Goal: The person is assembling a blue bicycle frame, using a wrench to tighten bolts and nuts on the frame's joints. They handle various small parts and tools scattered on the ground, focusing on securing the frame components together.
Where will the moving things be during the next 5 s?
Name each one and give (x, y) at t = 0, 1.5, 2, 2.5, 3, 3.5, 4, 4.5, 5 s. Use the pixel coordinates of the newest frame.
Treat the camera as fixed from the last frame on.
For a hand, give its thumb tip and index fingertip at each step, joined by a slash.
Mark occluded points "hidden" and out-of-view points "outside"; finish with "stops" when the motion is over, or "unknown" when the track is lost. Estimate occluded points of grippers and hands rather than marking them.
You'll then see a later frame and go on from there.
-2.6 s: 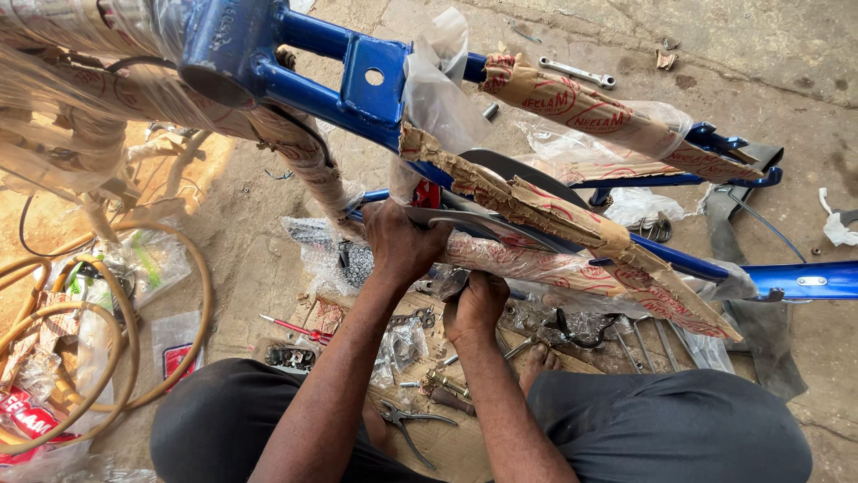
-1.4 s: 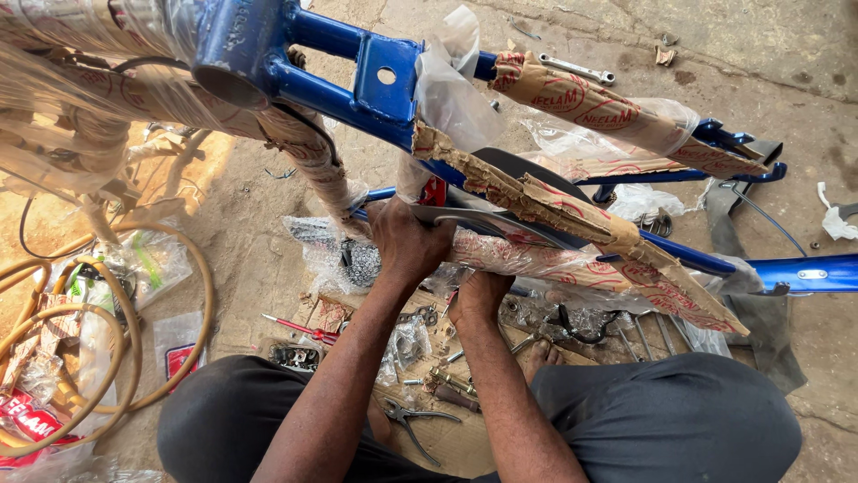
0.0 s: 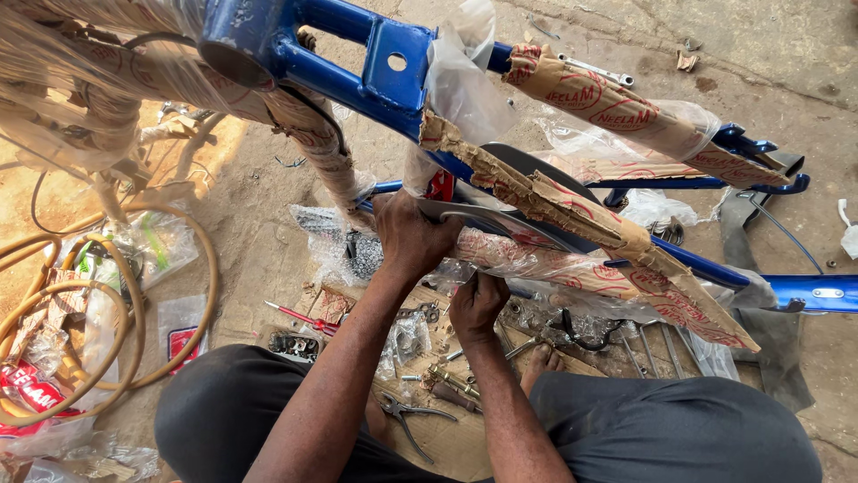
left hand: (461, 212)/(440, 209) (507, 181)/(485, 167) (488, 199)/(471, 193) (454, 216)/(443, 206) (454, 216)/(441, 206) (466, 214)/(448, 205) (455, 215)/(441, 214) stops
right hand: (472, 270)/(470, 281) (544, 191)/(522, 173) (532, 222)/(519, 207) (486, 246)/(497, 238) (476, 255)/(477, 254) (464, 266)/(459, 275) (488, 261)/(492, 257) stops

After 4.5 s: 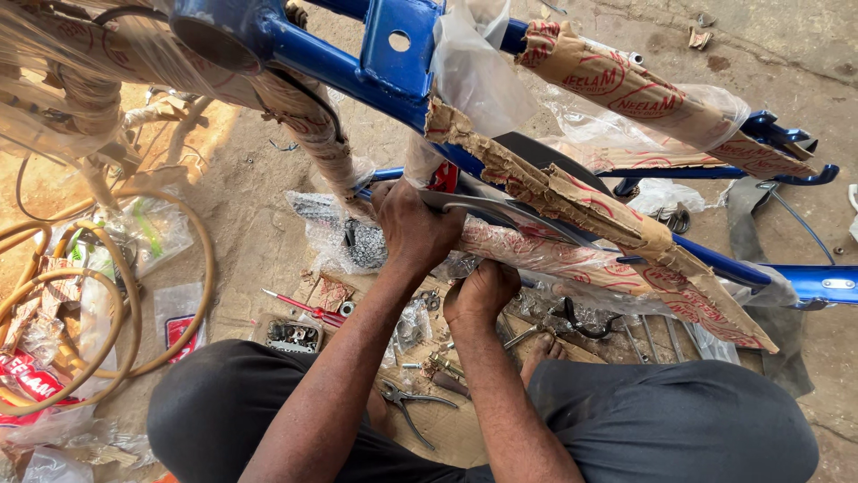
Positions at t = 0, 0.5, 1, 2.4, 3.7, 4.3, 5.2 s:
black caliper brake: (585, 323) (585, 323) (585, 323) (585, 323) (585, 298) (483, 301) (463, 266)
left hand: (453, 202)/(439, 192) (457, 202)/(442, 195) (453, 204)/(442, 189) (472, 194)/(437, 186) (470, 295)/(465, 277) (461, 244)/(492, 270) (451, 259)/(460, 256)
right hand: (485, 251)/(488, 241) (484, 249)/(490, 243) (484, 246)/(481, 241) (416, 275)/(407, 295) (542, 282)/(565, 291) (483, 291)/(483, 273) (481, 262)/(481, 259)

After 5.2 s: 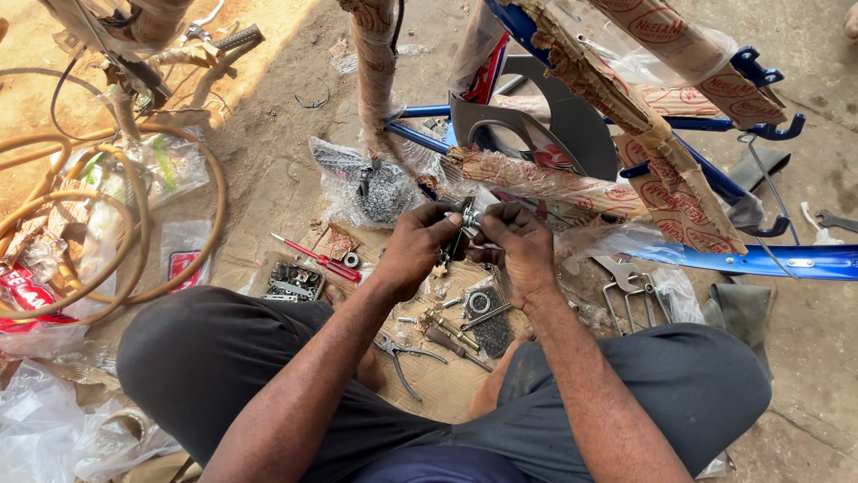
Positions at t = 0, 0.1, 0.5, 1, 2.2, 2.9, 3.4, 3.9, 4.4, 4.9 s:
black caliper brake: (466, 228) (467, 230) (463, 224) (448, 211) (402, 171) (406, 164) (455, 195) (449, 209) (451, 222) (470, 216)
left hand: (458, 215)/(465, 217) (458, 217)/(463, 217) (455, 217)/(458, 214) (444, 198)/(443, 196) (433, 166)/(432, 165) (448, 168)/(438, 176) (446, 175)/(437, 180) (418, 189)/(437, 188) (421, 226)/(435, 227) (457, 214)/(463, 219)
right hand: (485, 222)/(485, 222) (484, 222)/(479, 225) (474, 227)/(474, 218) (459, 206)/(453, 196) (452, 174)/(439, 168) (467, 170)/(458, 166) (477, 175)/(461, 185) (488, 193)/(480, 209) (482, 201)/(484, 204) (507, 195)/(506, 193)

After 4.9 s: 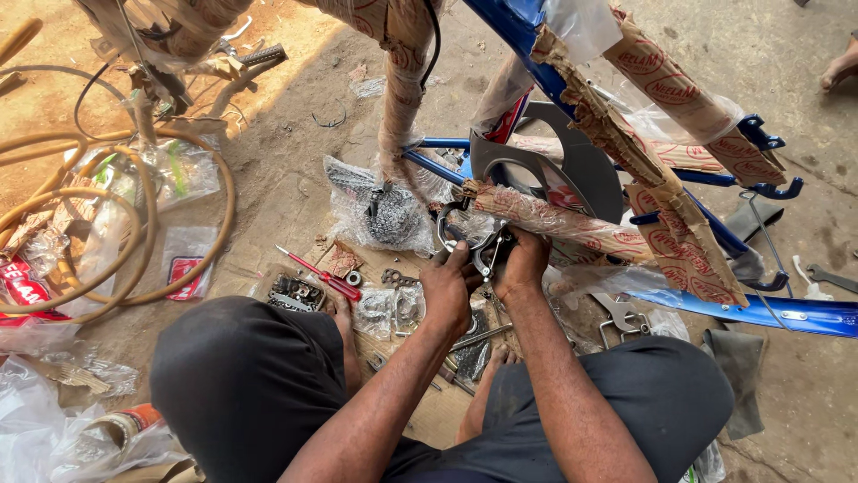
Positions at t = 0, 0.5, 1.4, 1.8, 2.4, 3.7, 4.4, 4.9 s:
black caliper brake: (473, 244) (483, 231) (493, 232) (501, 235) (499, 237) (489, 221) (498, 231) (490, 226)
left hand: (461, 241)/(467, 246) (477, 197)/(486, 190) (493, 195)/(499, 193) (501, 183)/(509, 190) (498, 189)/(505, 192) (491, 177)/(497, 189) (499, 175)/(507, 192) (483, 189)/(491, 199)
right hand: (511, 226)/(510, 224) (500, 233)/(501, 232) (512, 237)/(511, 242) (526, 240)/(522, 245) (527, 249)/(523, 254) (549, 256)/(550, 259) (549, 253)/(545, 251) (534, 243)/(545, 236)

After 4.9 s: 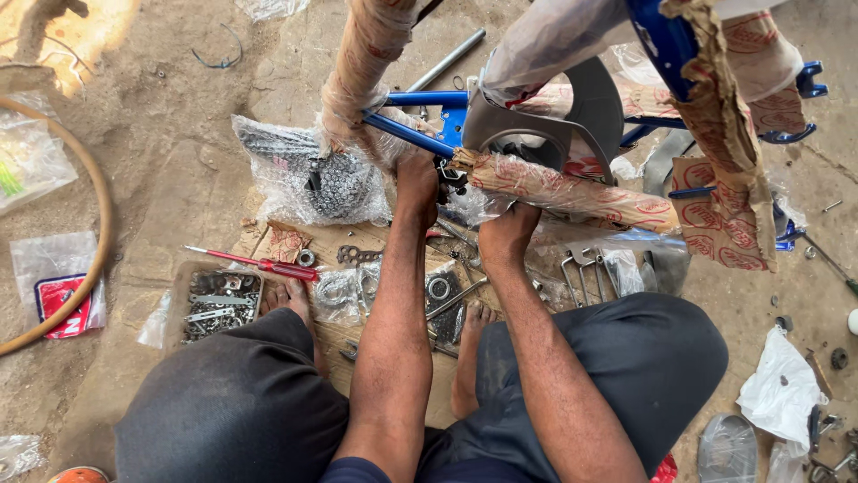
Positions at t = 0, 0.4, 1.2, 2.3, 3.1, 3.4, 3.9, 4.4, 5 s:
left hand: (437, 136)/(448, 147) (441, 129)/(451, 140) (452, 139)/(454, 119) (459, 146)/(456, 161) (452, 145)/(454, 141) (467, 136)/(472, 128) (487, 152)/(480, 155) (479, 149)/(477, 144) (474, 147)/(472, 152)
right hand: (495, 190)/(504, 180) (505, 191)/(495, 192) (506, 198)/(499, 197) (504, 198)/(495, 184) (509, 181)/(502, 162) (524, 189)/(512, 172) (521, 201)/(512, 188) (499, 202)/(494, 194) (510, 196)/(507, 187)

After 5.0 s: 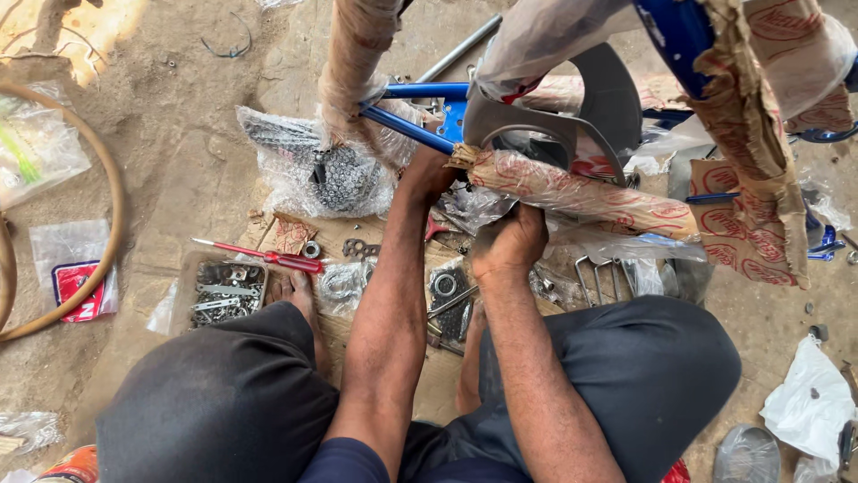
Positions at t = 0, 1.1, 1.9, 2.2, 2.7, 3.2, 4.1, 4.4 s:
black caliper brake: (459, 176) hidden (445, 145) (451, 152) (475, 153) (470, 153) (459, 145) (451, 146)
left hand: (485, 140)/(483, 145) (449, 116)/(450, 112) (458, 112)/(464, 90) (456, 101)/(465, 76) (491, 97)/(499, 95) (487, 90)/(496, 99) (462, 101)/(472, 92) (448, 111)/(456, 85)
right hand: (523, 192)/(520, 182) (510, 171)/(523, 159) (533, 170)/(536, 190) (545, 173)/(543, 185) (549, 181)/(552, 173) (535, 179)/(526, 185) (544, 168)/(535, 175) (532, 171)/(515, 185)

